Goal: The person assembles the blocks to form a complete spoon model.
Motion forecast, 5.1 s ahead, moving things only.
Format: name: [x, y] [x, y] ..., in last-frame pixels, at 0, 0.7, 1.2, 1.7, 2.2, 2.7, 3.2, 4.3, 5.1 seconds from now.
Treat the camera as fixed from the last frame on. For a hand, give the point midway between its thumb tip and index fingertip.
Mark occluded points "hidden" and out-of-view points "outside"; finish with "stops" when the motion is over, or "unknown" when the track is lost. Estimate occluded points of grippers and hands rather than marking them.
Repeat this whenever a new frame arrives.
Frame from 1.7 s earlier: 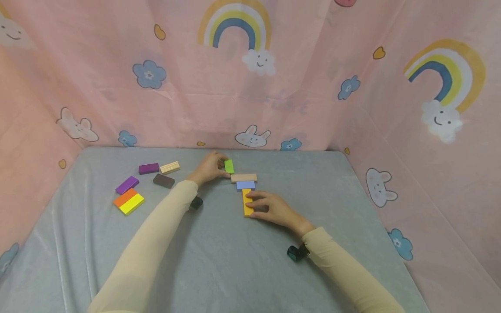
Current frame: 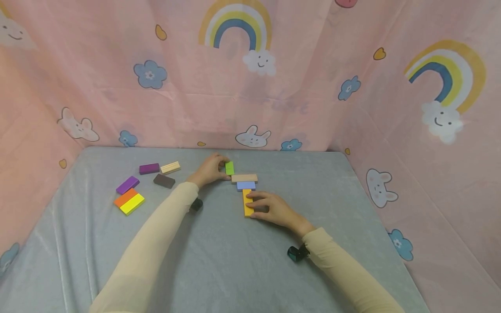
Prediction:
left hand: [238, 170] [236, 169] [222, 165] [199, 164] [180, 168] [173, 172] [170, 175] [168, 179] [168, 179]

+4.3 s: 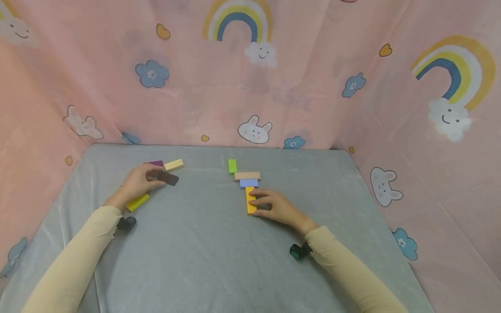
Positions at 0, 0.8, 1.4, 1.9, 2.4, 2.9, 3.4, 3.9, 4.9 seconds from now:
bright purple block: hidden hidden hidden [132, 180] [128, 182] [132, 174] [171, 161] [214, 158] [245, 166]
left hand: [172, 176] [172, 177] [162, 172] [142, 177] [134, 184] [138, 177] [175, 164] [217, 159] [249, 166]

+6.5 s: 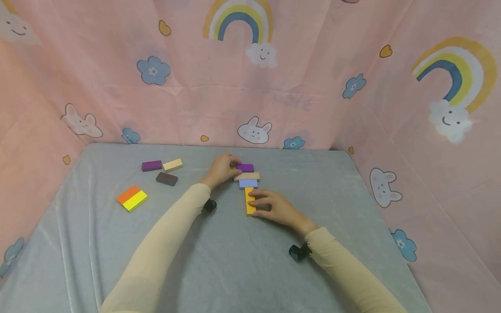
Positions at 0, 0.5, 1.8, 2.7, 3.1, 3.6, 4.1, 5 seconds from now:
dark purple block: [152, 165] [152, 165] [152, 165] [152, 165] [152, 166] [152, 165] [149, 163] [189, 149]
left hand: [249, 168] [249, 168] [215, 157] [156, 164] [156, 166] [155, 166] [153, 164] [191, 150]

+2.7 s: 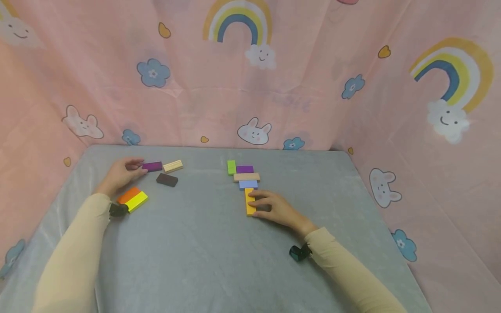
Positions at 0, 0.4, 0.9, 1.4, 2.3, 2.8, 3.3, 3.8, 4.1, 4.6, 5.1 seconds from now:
dark purple block: [152, 167] [152, 167] [152, 166] [150, 164] [189, 150] [215, 152] [234, 157] [243, 160] stops
left hand: [156, 165] [156, 167] [155, 167] [153, 166] [191, 151] [217, 153] [236, 157] [246, 160] stops

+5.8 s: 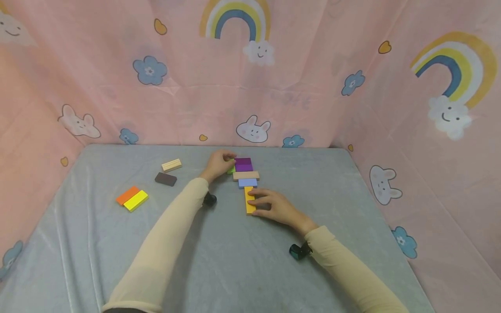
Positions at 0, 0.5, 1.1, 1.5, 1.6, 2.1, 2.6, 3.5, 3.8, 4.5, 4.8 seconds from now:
striped light wooden block: [171, 164] [171, 164] [171, 164] [171, 164] [172, 164] [175, 167] [176, 168] [191, 162] [212, 160] [253, 159] [257, 159]
left hand: [243, 159] [234, 155] [188, 161] [181, 162] [182, 162] [186, 166] [185, 168] [199, 163] [219, 161] [260, 160] [264, 160]

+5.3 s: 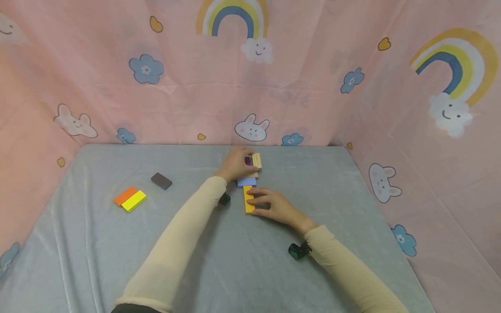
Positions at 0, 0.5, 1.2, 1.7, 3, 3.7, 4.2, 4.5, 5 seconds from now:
left hand: [264, 161] [263, 161] [262, 162] [259, 161] [186, 165] [156, 177] [162, 183] [166, 181] [167, 181]

